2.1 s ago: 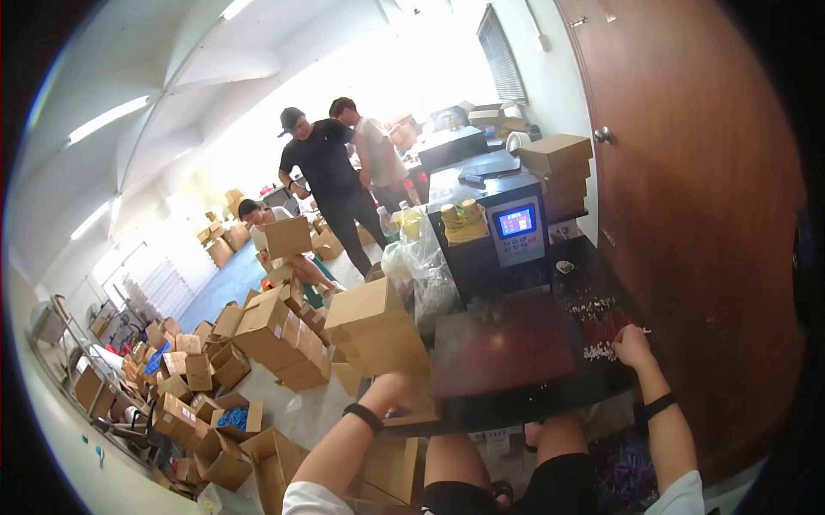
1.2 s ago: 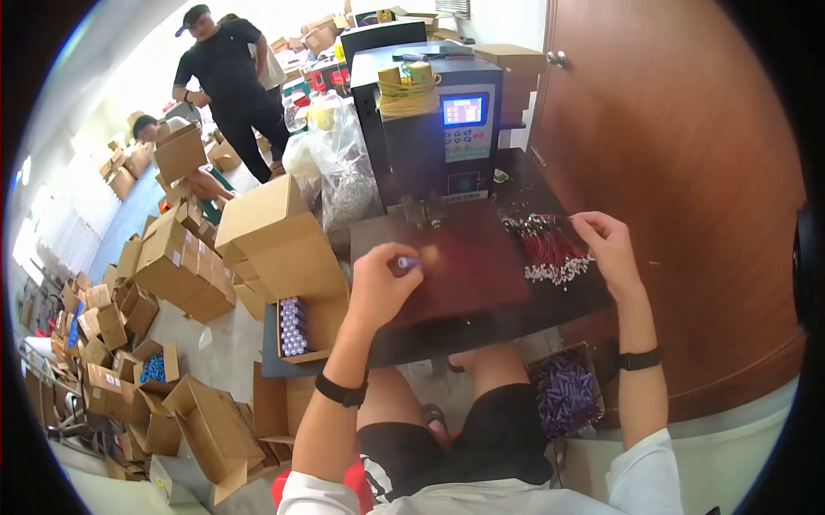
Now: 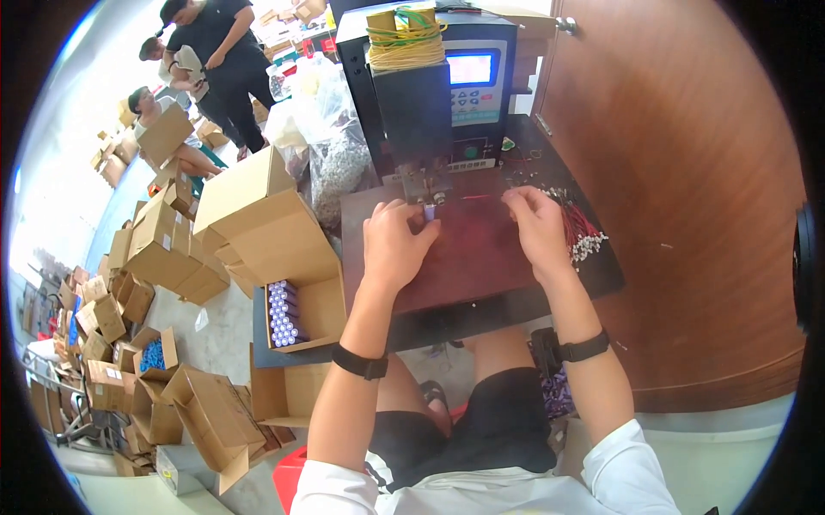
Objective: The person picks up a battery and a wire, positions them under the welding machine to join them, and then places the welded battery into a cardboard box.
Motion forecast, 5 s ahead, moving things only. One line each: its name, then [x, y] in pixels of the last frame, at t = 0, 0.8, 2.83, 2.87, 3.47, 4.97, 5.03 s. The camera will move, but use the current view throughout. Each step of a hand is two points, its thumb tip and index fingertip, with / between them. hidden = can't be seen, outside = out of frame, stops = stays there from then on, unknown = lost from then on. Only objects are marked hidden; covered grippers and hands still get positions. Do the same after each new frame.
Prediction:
purple cylindrical battery: [429, 212] [428, 213] [427, 221] [427, 221] [410, 219] [387, 219] [398, 224]
red wire lead with white connector: [485, 197] [479, 189] [477, 192] [478, 193] [460, 202] [464, 202] [471, 194]
left hand: [433, 225]/[420, 225] [434, 226]/[419, 226] [432, 230]/[409, 223] [434, 228]/[411, 221] [416, 226]/[403, 214] [406, 220]/[408, 216] [415, 224]/[414, 221]
right hand: [507, 194]/[502, 201] [502, 179]/[501, 187] [493, 187]/[493, 197] [495, 190]/[494, 201] [478, 208]/[477, 213] stops

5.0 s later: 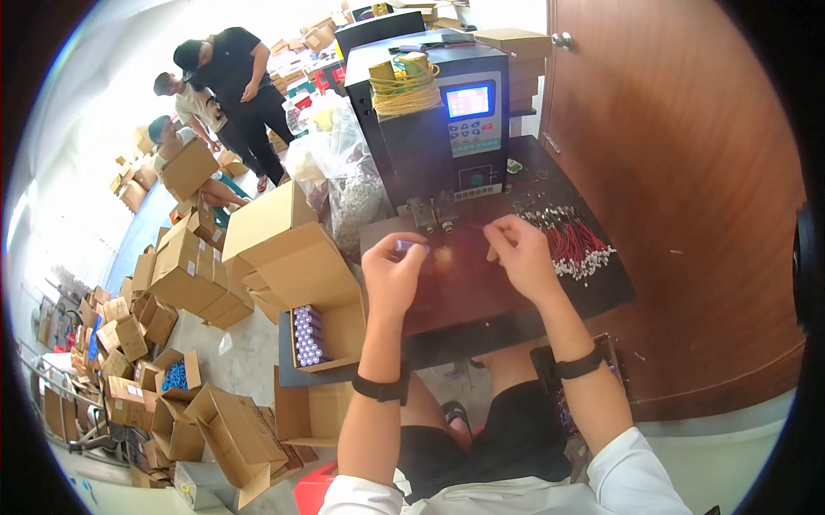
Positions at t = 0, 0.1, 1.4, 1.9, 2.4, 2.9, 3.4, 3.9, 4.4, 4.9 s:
purple cylindrical battery: [404, 246] [414, 250] [441, 239] [459, 255] hidden hidden hidden hidden hidden hidden
red wire lead with white connector: [474, 227] [480, 219] [462, 231] [479, 251] hidden hidden hidden hidden hidden hidden
purple cylindrical battery: hidden hidden hidden hidden hidden hidden hidden hidden [375, 267] [430, 246]
red wire lead with white connector: hidden hidden hidden hidden hidden hidden [596, 285] [590, 261] [579, 226] [482, 222]
left hand: [421, 247]/[423, 243] [429, 250]/[428, 247] [450, 246]/[432, 248] [448, 259]/[446, 246] [431, 258]/[437, 247] [430, 263]/[435, 251] [360, 282]/[360, 271] [314, 315]/[304, 310] [380, 268]/[368, 261] [433, 256]/[420, 249]
right hand: [486, 233]/[489, 236] [489, 231]/[490, 235] [478, 234]/[480, 234] [503, 250]/[503, 250] [618, 335]/[619, 336] [602, 291]/[607, 288] [601, 293]/[601, 287] [607, 277]/[608, 278] [593, 232]/[589, 233] [500, 223]/[496, 227]

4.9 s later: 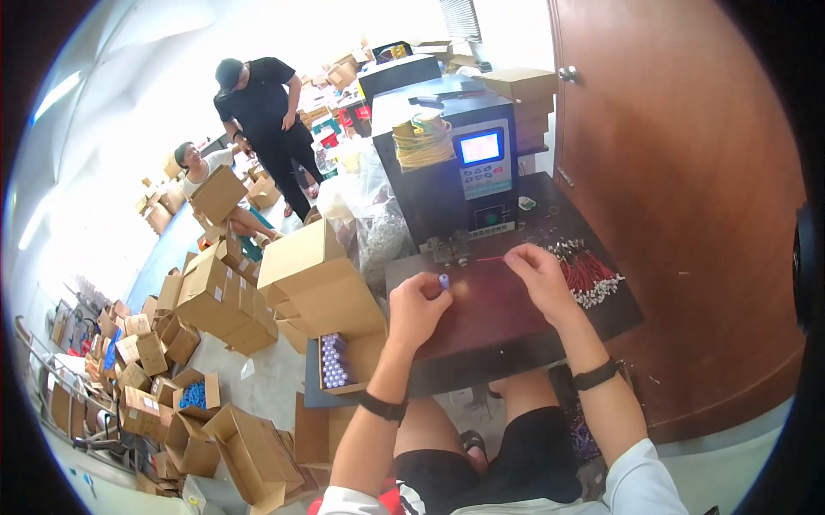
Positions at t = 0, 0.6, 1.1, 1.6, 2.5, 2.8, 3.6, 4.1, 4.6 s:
red wire lead with white connector: [491, 259] [496, 262] [495, 262] [491, 258] [495, 256] [490, 262] [472, 266] [478, 272] hidden
left hand: [448, 291]/[436, 284] [458, 285]/[444, 279] [460, 288]/[444, 283] [455, 286]/[444, 279] [459, 282]/[446, 276] [454, 282]/[442, 283] [462, 282]/[450, 284] [461, 288]/[455, 281] [449, 292]/[457, 282]
right hand: [507, 259]/[504, 262] [512, 258]/[510, 262] [512, 259]/[509, 266] [510, 255]/[508, 261] [513, 255]/[510, 261] [507, 261]/[505, 265] [485, 264]/[486, 266] [496, 270]/[497, 272] [633, 351]/[637, 353]

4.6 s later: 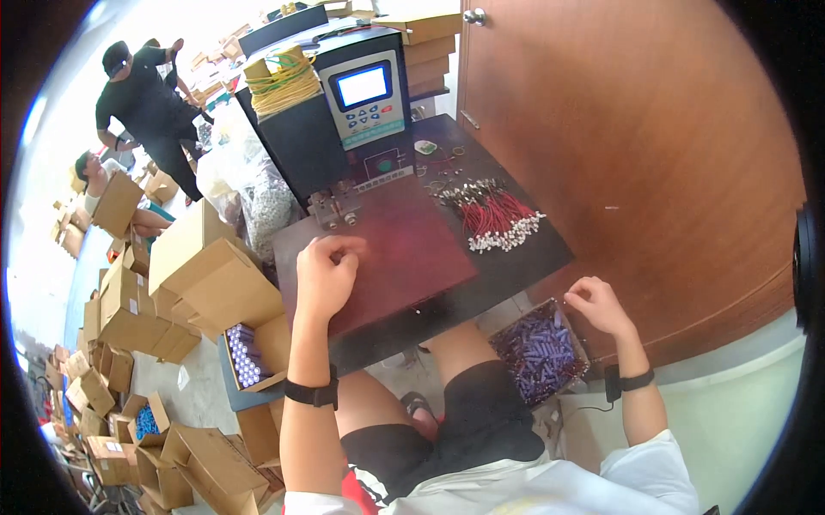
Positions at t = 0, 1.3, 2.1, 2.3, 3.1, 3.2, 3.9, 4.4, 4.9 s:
purple cylindrical battery: hidden hidden [334, 257] [331, 251] [349, 243] [349, 242] [350, 235] stops
red wire lead with white connector: hidden hidden [405, 217] [397, 218] [418, 183] [423, 179] [418, 178] stops
left hand: [349, 256]/[356, 243] [248, 341]/[244, 343] [332, 255]/[327, 250] [341, 256]/[332, 254] [357, 250]/[344, 250] [359, 250]/[345, 250] [360, 244]/[348, 247] stops
right hand: [568, 293]/[572, 294] [543, 237]/[544, 238] [424, 221]/[423, 228] [419, 224]/[417, 231] [431, 199]/[424, 206] [432, 196]/[425, 204] [426, 195]/[419, 201] stops

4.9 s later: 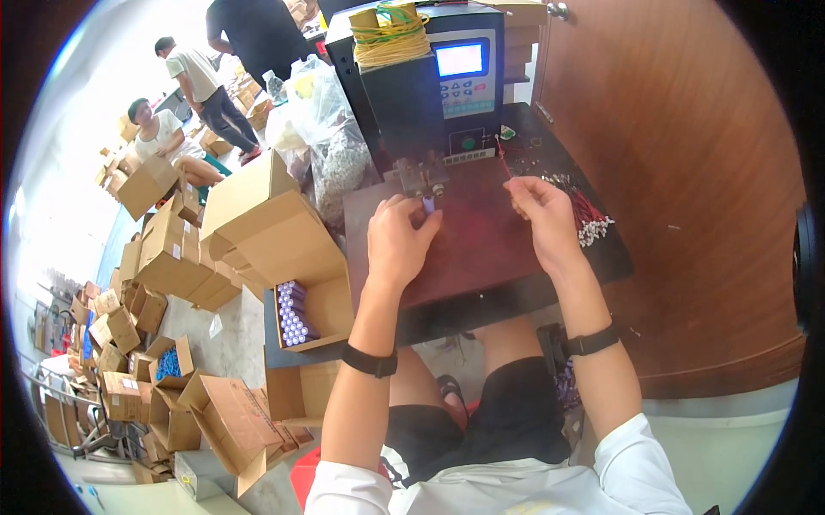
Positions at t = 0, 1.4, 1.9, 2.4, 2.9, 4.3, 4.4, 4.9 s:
red wire lead with white connector: [504, 162] [457, 213] [457, 211] [456, 202] [449, 206] hidden hidden hidden
left hand: [436, 214]/[421, 214] [429, 216]/[418, 209] [435, 217]/[420, 212] [435, 216]/[421, 211] [434, 217]/[421, 212] [432, 232]/[436, 221] stops
right hand: [511, 184]/[502, 187] [480, 220]/[477, 225] [478, 215]/[478, 223] [475, 207]/[471, 219] [468, 213]/[467, 221] [608, 297]/[610, 295] [585, 268]/[588, 266] [569, 240]/[575, 240]

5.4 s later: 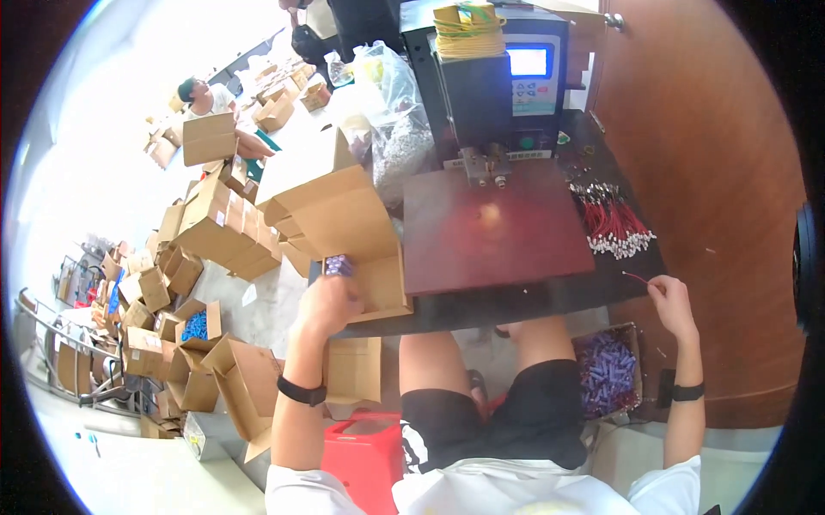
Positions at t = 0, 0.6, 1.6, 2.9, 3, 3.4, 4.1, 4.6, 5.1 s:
purple cylindrical battery: hidden hidden [479, 206] [489, 199] [489, 198] [486, 199] [454, 192] [477, 198] [488, 199]
red wire lead with white connector: [637, 278] [652, 277] [534, 188] [526, 174] [526, 174] [535, 184] [520, 207] [526, 196] [506, 197]
left hand: [355, 295]/[353, 287] [352, 301]/[349, 305] [486, 218]/[472, 206] [493, 210]/[483, 198] [493, 209]/[482, 198] [491, 210]/[478, 203] [466, 195]/[463, 189] [483, 208]/[476, 203] [496, 210]/[482, 206]
right hand: [653, 286]/[654, 288] [668, 278]/[664, 277] [550, 177]/[545, 184] [537, 155]/[536, 168] [538, 155]/[536, 167] [550, 171]/[546, 181] [533, 207]/[530, 214] [541, 200]/[538, 202] [521, 202]/[521, 199]

